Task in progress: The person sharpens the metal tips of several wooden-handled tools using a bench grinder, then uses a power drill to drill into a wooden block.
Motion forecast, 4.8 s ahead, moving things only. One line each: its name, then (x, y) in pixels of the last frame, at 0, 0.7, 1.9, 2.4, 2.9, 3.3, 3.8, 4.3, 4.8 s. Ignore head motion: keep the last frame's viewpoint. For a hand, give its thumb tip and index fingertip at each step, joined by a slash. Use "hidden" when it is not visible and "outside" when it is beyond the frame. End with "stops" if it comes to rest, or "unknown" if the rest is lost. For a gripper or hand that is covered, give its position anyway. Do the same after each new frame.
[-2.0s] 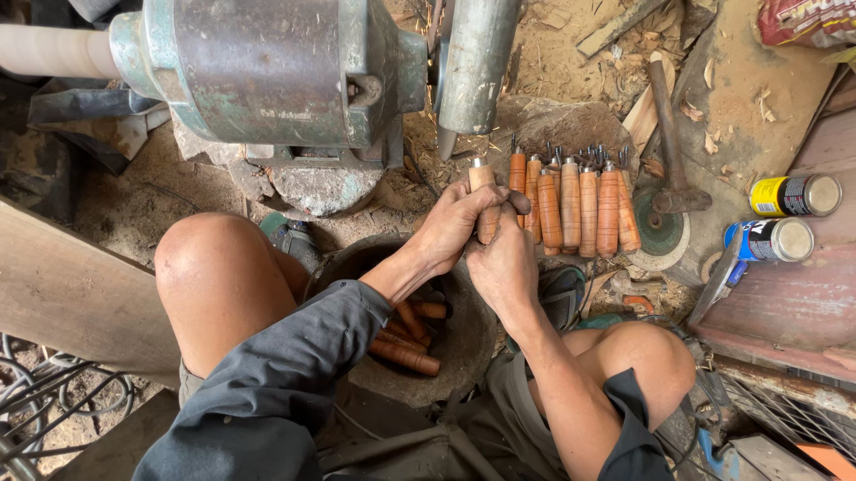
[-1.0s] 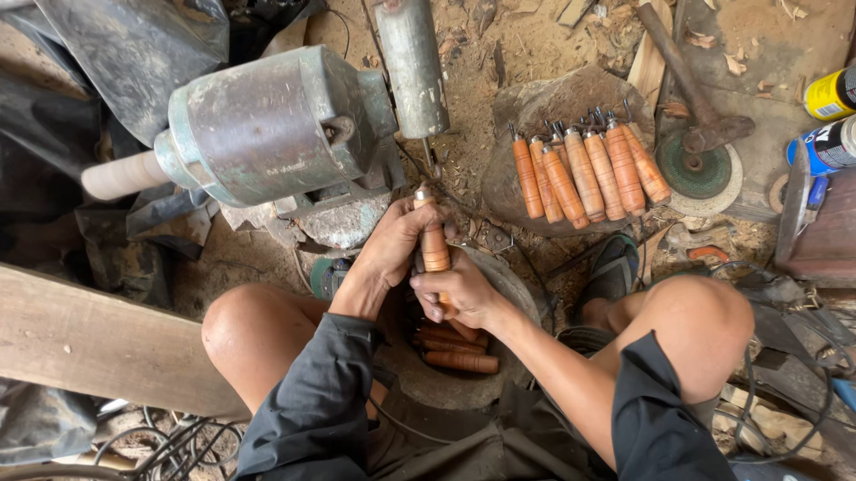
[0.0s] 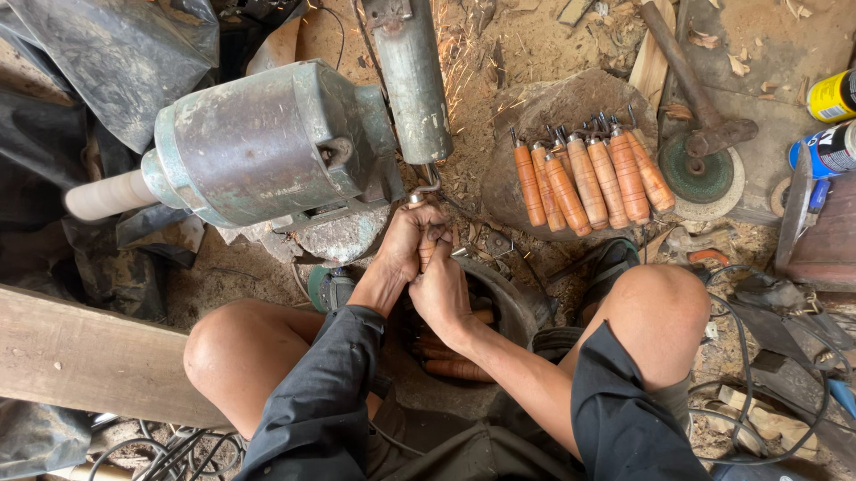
pale wooden-handled carving tool: (427, 244) (430, 247) (584, 171) (595, 198) (602, 214) stops
orange wooden-handled carving tool: (460, 340) (460, 340) (460, 340) (454, 330) (488, 316) (519, 251) (507, 224) (505, 219) (483, 224)
left hand: (442, 215)/(434, 220) (447, 215)/(438, 216) (463, 290)/(456, 274) (438, 323)/(451, 313) (471, 312)/(487, 296) (514, 252)/(499, 240) (514, 198)/(522, 199) (513, 200)/(518, 198) (494, 208)/(499, 205)
right hand: (422, 277)/(432, 251) (414, 268)/(421, 251) (580, 187)/(602, 163) (601, 199)/(621, 168) (486, 334)/(497, 305) (503, 273)/(505, 259) (503, 254)/(504, 239) (501, 251)/(501, 240) (488, 258)/(489, 248)

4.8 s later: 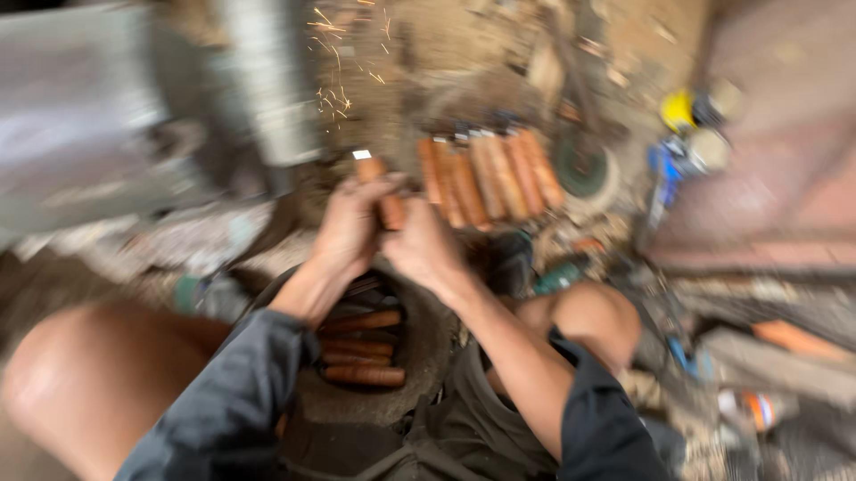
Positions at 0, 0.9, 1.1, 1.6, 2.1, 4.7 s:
orange wooden-handled carving tool: (384, 198) (390, 222) (390, 222) (388, 223) (386, 219) (349, 278)
left hand: (396, 180)/(402, 176) (399, 191)/(402, 200) (400, 194)/(396, 203) (395, 193)/(399, 194) (395, 192)/(395, 196) (386, 254)/(391, 254)
right hand: (391, 235)/(392, 225) (379, 256)/(379, 253) (385, 255)/(387, 257) (383, 254)/(382, 252) (383, 252)/(383, 254) (333, 329)/(338, 326)

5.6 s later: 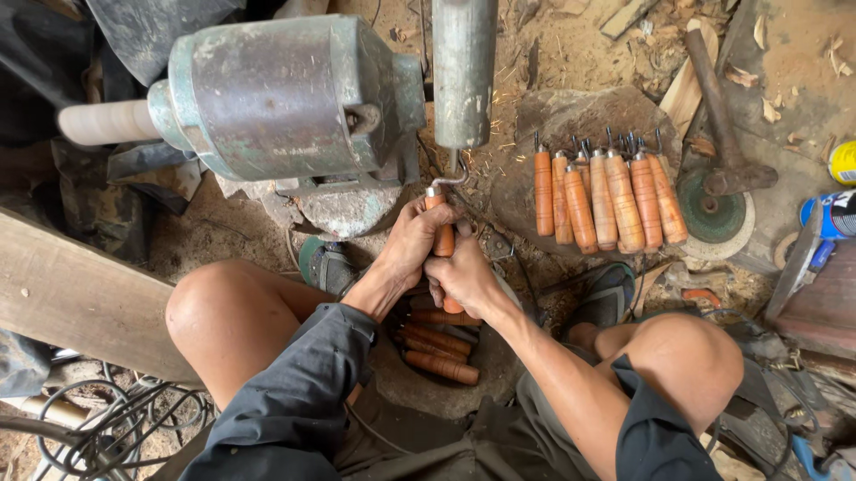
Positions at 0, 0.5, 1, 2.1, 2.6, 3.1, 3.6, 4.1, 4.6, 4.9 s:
orange wooden-handled carving tool: (443, 243) (439, 240) (438, 244) (549, 198) (575, 164) (536, 199) (579, 216) stops
light tan wooden-handled carving tool: hidden hidden hidden hidden hidden hidden (428, 319) (465, 262) (529, 234) (510, 223)
left hand: (450, 210)/(455, 218) (447, 216)/(462, 221) (448, 217)/(454, 217) (470, 256)/(449, 239) (457, 279)/(451, 261) (434, 330)/(449, 308) (443, 330)/(451, 313) (461, 282)/(478, 260) (534, 207)/(540, 193) (527, 202)/(541, 200)
right hand: (426, 264)/(427, 251) (427, 262)/(424, 257) (423, 269)/(422, 267) (530, 228)/(545, 203) (574, 190)/(595, 156) (542, 203)/(557, 181) (450, 312)/(456, 292) (474, 287)/(494, 242) (504, 248)/(509, 232) (488, 242)/(490, 239)

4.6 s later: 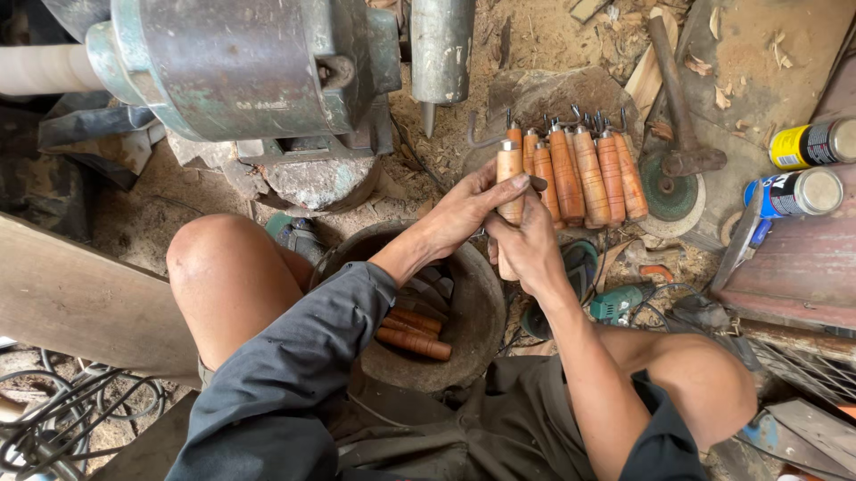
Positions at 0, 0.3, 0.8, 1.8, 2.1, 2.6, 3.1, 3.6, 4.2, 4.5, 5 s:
light tan wooden-handled carving tool: (510, 207) (492, 196) (489, 191) (487, 188) (486, 218) (473, 220) (467, 223) (465, 221) (494, 201) (486, 202) (487, 203)
left hand: (519, 178)/(521, 170) (512, 174)/(523, 176) (505, 172)/(507, 167) (504, 172)/(507, 167) (502, 187)/(506, 188) (485, 193)/(479, 193) (481, 195)/(476, 195) (479, 193)/(477, 192) (510, 182)/(522, 185) (503, 185)/(519, 197) (503, 186)/(509, 193)
right hand: (485, 219)/(490, 204) (469, 213)/(471, 210) (471, 203)/(469, 192) (469, 201)/(467, 195) (465, 231)/(466, 224) (455, 237)/(458, 242) (447, 235)/(446, 240) (445, 233)/(446, 238) (482, 233)/(491, 207) (474, 223)/(487, 198) (467, 223)/(477, 201)

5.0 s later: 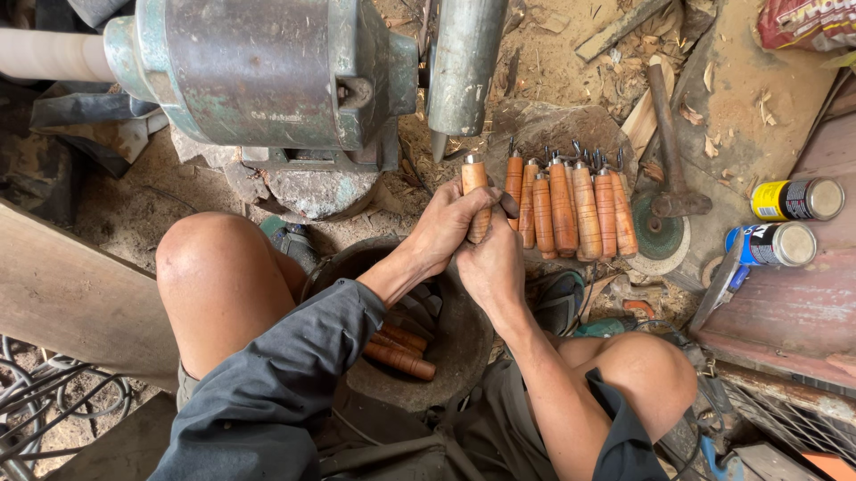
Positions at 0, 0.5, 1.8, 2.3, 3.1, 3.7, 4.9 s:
light tan wooden-handled carving tool: (476, 208) (472, 227) (425, 212) (422, 213) (438, 220) (571, 183) (575, 196)
left hand: (492, 192)/(498, 199) (489, 204)/(496, 210) (424, 195)/(427, 194) (436, 196)/(426, 198) (441, 206)/(433, 198) (434, 235)/(425, 224) (407, 337)/(410, 328)
right hand: (456, 227)/(466, 206) (454, 249)/(478, 216) (394, 246)/(392, 233) (389, 242)/(398, 237) (393, 260)/(398, 260) (530, 216)/(559, 190) (489, 230)/(498, 217)

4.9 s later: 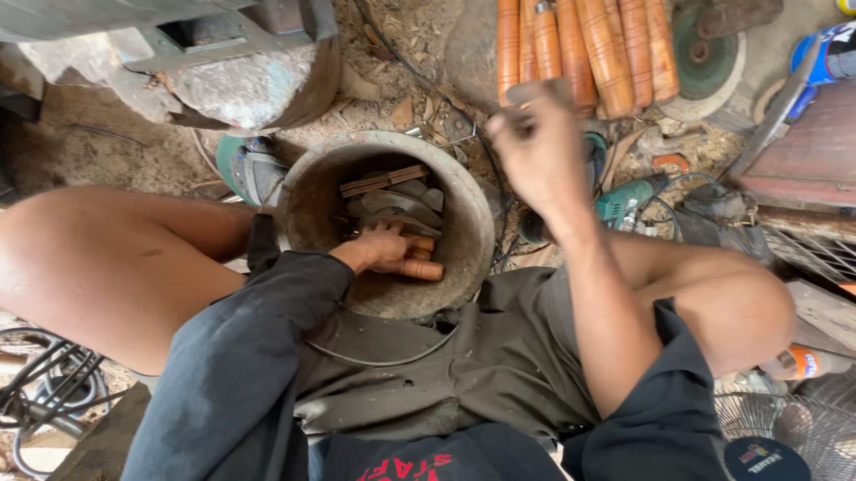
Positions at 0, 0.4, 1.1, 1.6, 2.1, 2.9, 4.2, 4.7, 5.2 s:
reddish wooden-handled carving tool: (408, 269) (420, 261) (486, 163) (460, 152) (473, 126) (460, 116) (437, 161) (431, 151) (436, 156)
left hand: (421, 258)/(424, 246) (417, 272)/(430, 249) (467, 122)/(469, 113) (490, 88)/(465, 85) (508, 64)/(516, 65) (500, 61)/(517, 66) (473, 85)/(468, 92) (465, 83)/(461, 88) (467, 86)/(461, 91)
right hand: (496, 124)/(508, 103) (438, 217)/(441, 193) (503, 157)/(486, 149) (460, 152)/(477, 104) (453, 117)/(455, 114) (447, 108)/(447, 108) (432, 156)/(437, 160) (425, 147)/(428, 155) (423, 146)/(427, 158)

